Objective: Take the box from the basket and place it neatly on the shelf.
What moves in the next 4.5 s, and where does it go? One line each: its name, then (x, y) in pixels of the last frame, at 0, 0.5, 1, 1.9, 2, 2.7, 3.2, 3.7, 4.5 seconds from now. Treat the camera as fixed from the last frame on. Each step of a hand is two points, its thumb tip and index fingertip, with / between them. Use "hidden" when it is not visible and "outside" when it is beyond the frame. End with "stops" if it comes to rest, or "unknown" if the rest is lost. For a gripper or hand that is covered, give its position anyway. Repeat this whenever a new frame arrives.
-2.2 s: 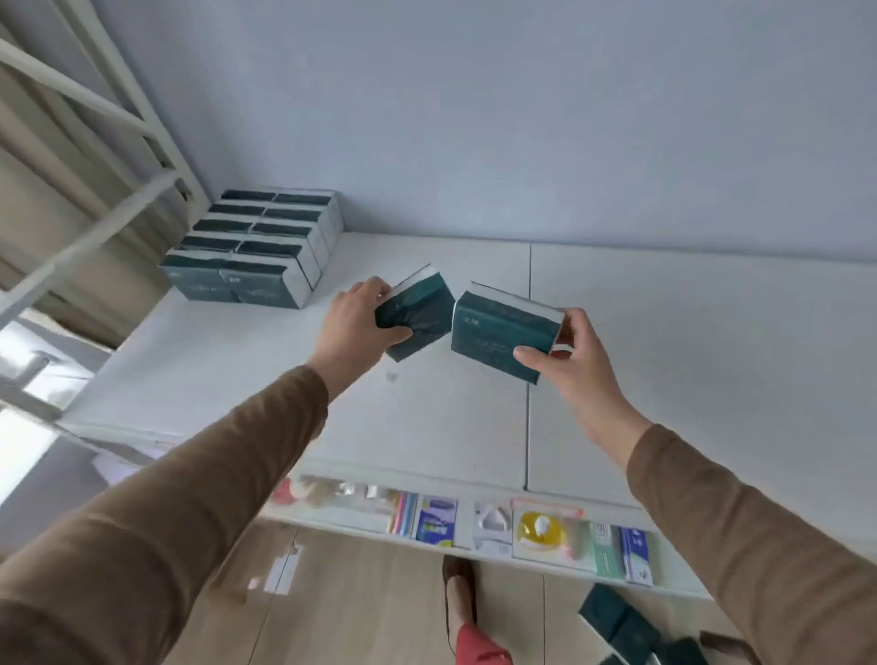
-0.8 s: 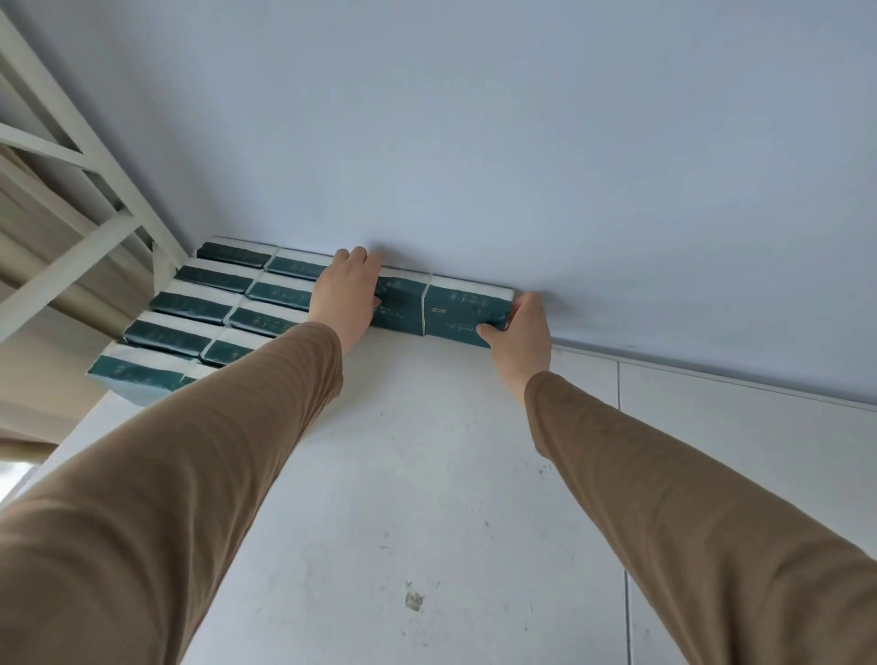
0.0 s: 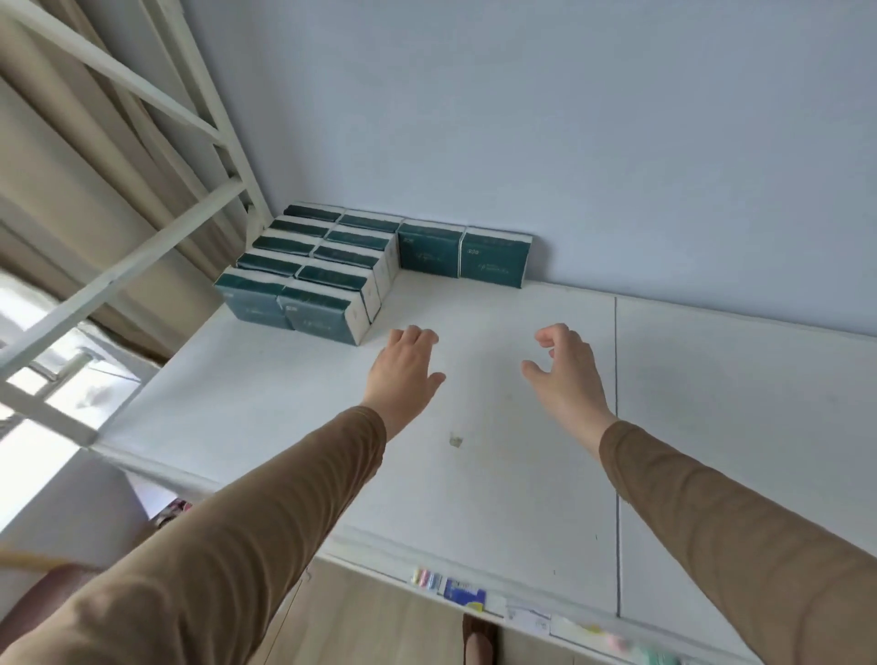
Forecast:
dark green tissue pack: hidden hidden outside outside outside outside (443, 657) (237, 360) (212, 311)
dark green tissue pack: hidden hidden outside outside outside outside outside (338, 374) (286, 326)
left hand: (442, 372)/(433, 339) (588, 618)/(585, 551) outside outside outside outside (412, 603)/(405, 534) (235, 371)/(238, 330) (228, 328)/(219, 292)
right hand: (527, 363)/(536, 342) outside/(756, 633) outside unknown

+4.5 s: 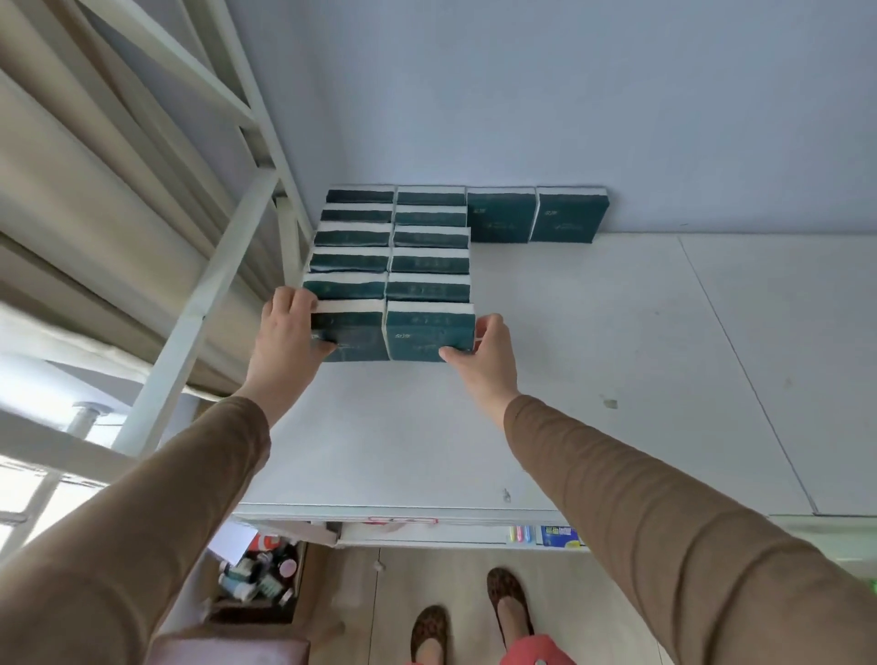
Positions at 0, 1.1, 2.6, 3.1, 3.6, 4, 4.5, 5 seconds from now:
dark green tissue pack: (348, 330) hidden hidden hidden hidden (294, 319) stops
dark green tissue pack: (429, 330) hidden hidden hidden hidden (467, 334) stops
dark green tissue pack: outside outside outside outside (863, 518) (641, 365) (489, 266) (457, 256)
dark green tissue pack: outside outside hidden outside outside outside (637, 250) (565, 237)
left hand: (333, 346)/(316, 308) outside outside outside outside (766, 420)/(748, 374) (541, 266)/(539, 231) (485, 241)/(489, 203)
right hand: (442, 349)/(471, 333) outside unknown

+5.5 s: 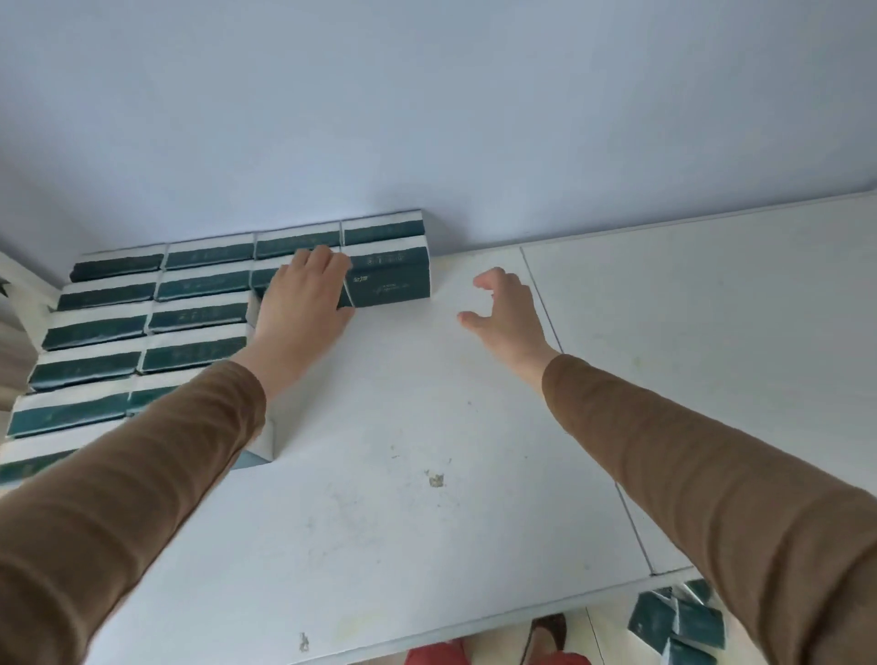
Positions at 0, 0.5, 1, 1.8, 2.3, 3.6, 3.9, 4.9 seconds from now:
dark green tissue pack: outside outside outside outside outside (749, 619) (497, 510) (302, 313)
dark green tissue pack: outside outside outside outside outside outside (654, 484) (392, 301)
left hand: (346, 312)/(342, 271) (742, 472)/(743, 425) outside outside outside outside/(727, 642) (480, 546)/(451, 510) (276, 323)/(259, 289)
right hand: (464, 313)/(477, 287) (865, 528)/(876, 487) outside outside outside outside (705, 520)/(712, 482) (418, 314)/(421, 296)

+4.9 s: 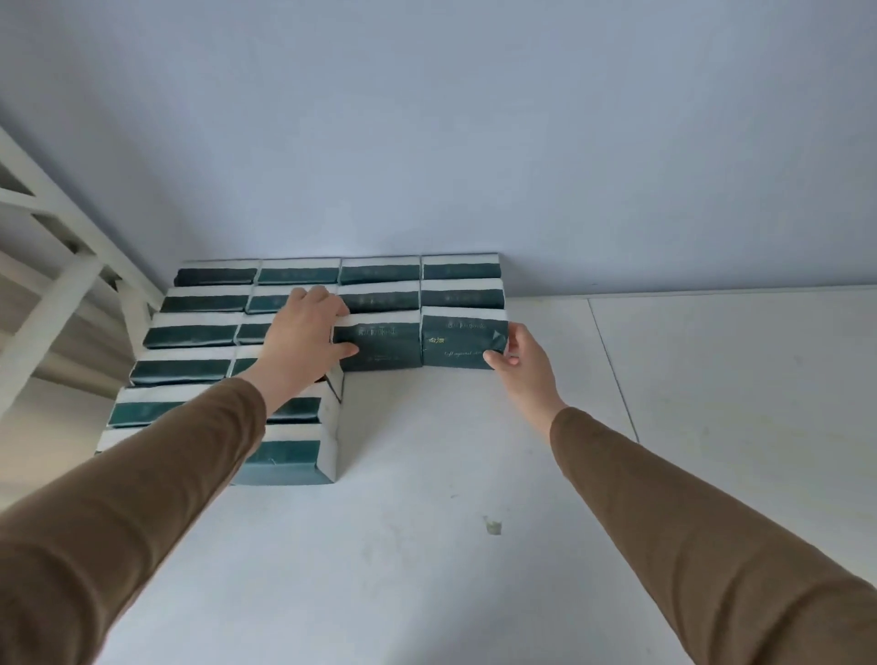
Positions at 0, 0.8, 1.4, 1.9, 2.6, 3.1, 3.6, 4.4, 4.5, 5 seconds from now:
dark green tissue pack: outside outside outside outside outside outside outside (406, 396) (397, 382) (384, 373)
dark green tissue pack: outside outside outside outside outside outside outside (497, 398) (484, 383) (455, 360)
left hand: (355, 347)/(344, 313) (584, 457)/(589, 416) outside outside outside outside outside (383, 408)/(377, 363) (373, 393)/(368, 351) (357, 382)/(350, 349)
right hand: (488, 355)/(493, 337) (702, 505)/(706, 470) outside outside outside outside outside (547, 431)/(565, 416) (528, 414)/(542, 397) (491, 383)/(507, 368)

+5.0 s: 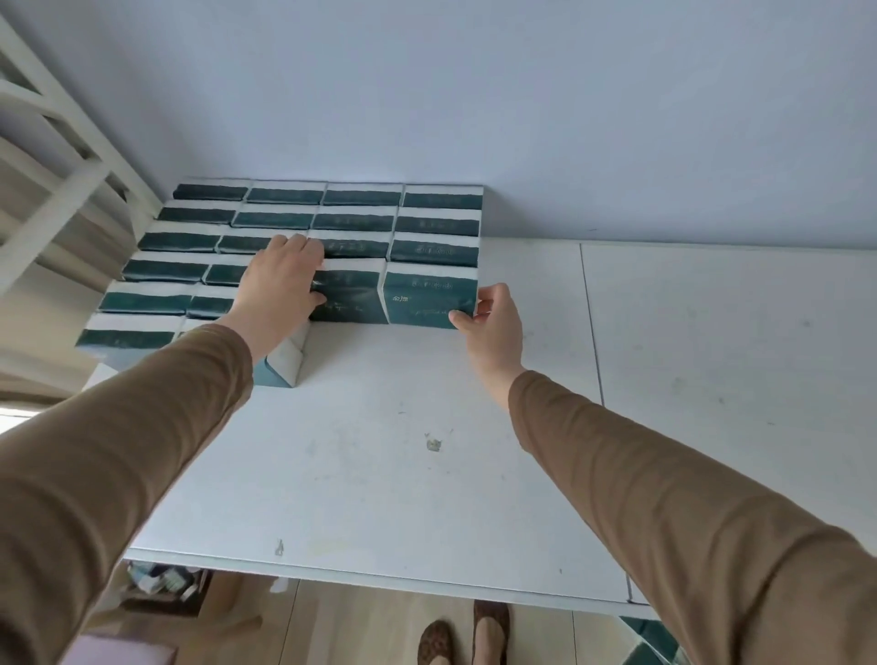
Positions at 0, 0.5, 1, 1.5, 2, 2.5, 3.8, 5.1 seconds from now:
dark green tissue pack: outside outside outside outside outside outside (516, 652) (276, 333)
dark green tissue pack: outside outside outside outside outside outside (693, 631) (428, 336)
left hand: (321, 298)/(315, 264) (456, 423)/(454, 378) outside outside outside outside (456, 614)/(442, 563) (357, 356)/(351, 306)
right hand: (454, 312)/(473, 300) (568, 479)/(581, 437) outside outside outside outside outside/(759, 615) (472, 379)/(506, 346)

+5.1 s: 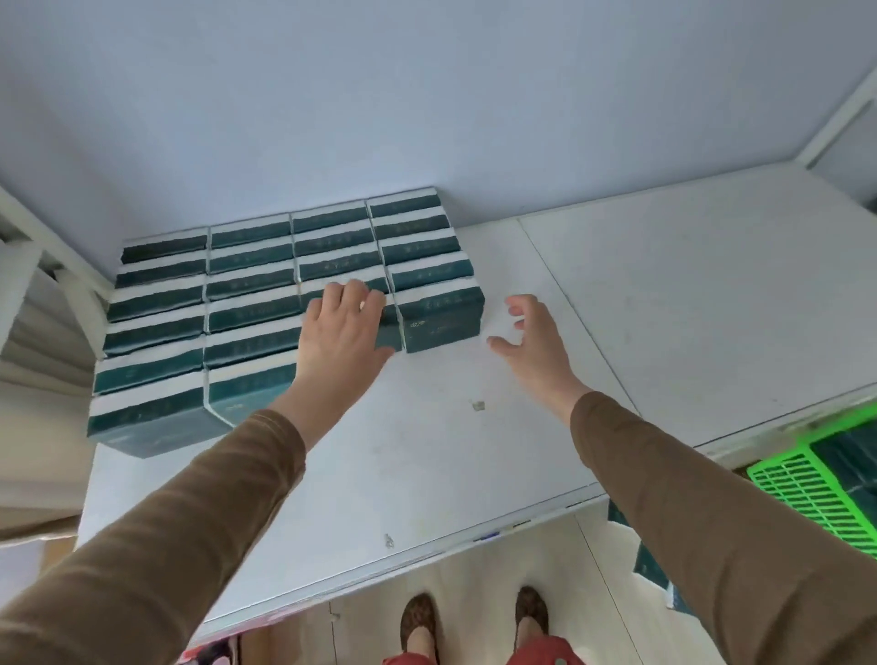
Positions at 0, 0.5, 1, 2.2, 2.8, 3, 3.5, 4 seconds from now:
dark green tissue pack: (359, 329) (425, 353) stops
dark green tissue pack: (869, 447) (869, 447) (869, 447) (873, 460) (873, 453) (852, 462) (636, 492) (418, 375)
dark green tissue pack: outside outside outside outside outside outside (786, 473) (524, 355)
left hand: (393, 349)/(375, 306) (738, 447)/(740, 406) outside (874, 433)/outside outside/(866, 440) outside/(856, 463) (654, 537)/(624, 508) (412, 397)/(390, 361)
right hand: (490, 340)/(507, 305) (827, 488)/(839, 457) outside outside outside outside (838, 493)/(836, 457) (562, 368)/(569, 346)

